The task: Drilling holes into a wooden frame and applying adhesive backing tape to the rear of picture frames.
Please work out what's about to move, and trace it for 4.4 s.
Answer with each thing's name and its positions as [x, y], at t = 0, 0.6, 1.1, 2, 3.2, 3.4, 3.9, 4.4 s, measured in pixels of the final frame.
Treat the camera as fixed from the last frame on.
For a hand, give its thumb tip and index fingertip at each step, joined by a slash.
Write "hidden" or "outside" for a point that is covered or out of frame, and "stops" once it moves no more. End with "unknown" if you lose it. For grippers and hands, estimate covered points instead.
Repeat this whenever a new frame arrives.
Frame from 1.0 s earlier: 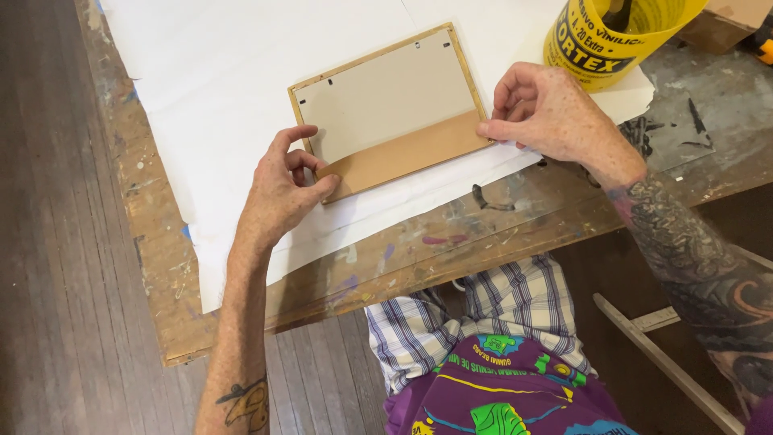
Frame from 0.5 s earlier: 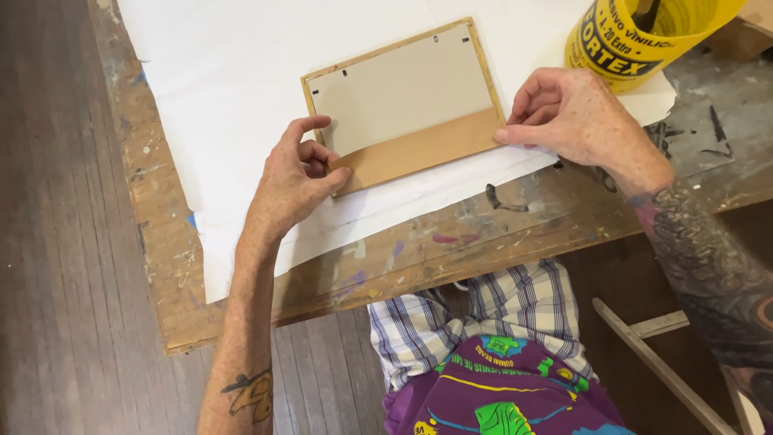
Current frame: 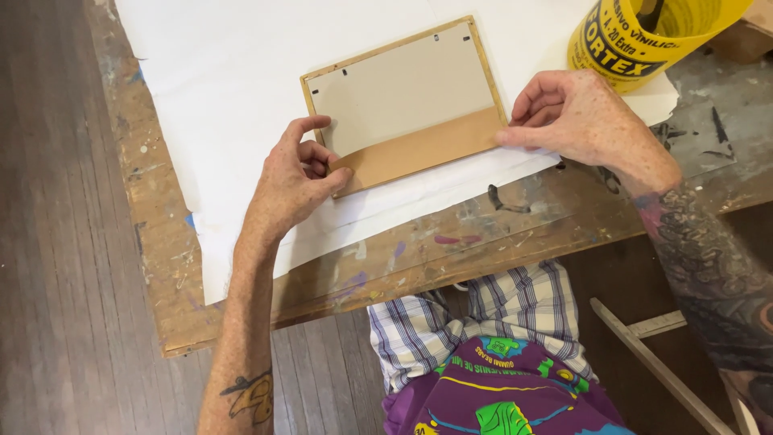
left hand: [341, 174]/[333, 126] [340, 178]/[331, 127] [358, 183]/[329, 124] [397, 197]/[385, 177] [387, 199]/[372, 184] [389, 197]/[376, 177] [366, 202]/[348, 186] [362, 209]/[347, 188]
right hand: [498, 138]/[517, 126] [504, 142]/[519, 128] [498, 139]/[517, 131] [439, 203]/[420, 188] [428, 205]/[407, 173] [439, 200]/[417, 178] [450, 192]/[431, 161] [399, 216]/[380, 190]

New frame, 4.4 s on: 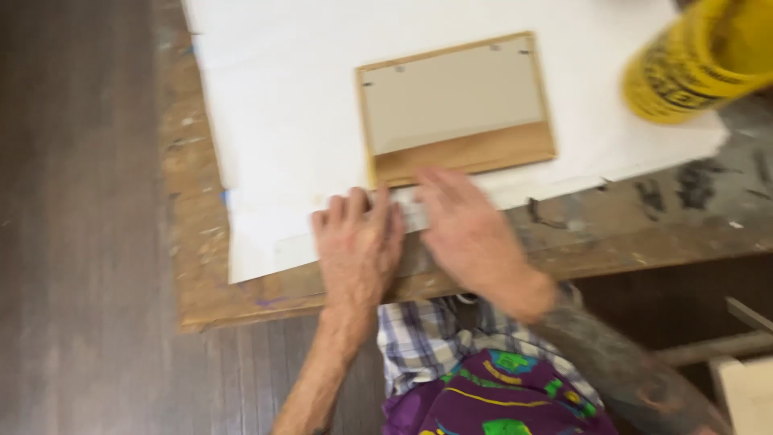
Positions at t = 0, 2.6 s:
left hand: [397, 206]/[385, 184] [589, 307]/[576, 252]
right hand: [434, 218]/[420, 189] [674, 227]/[655, 194]

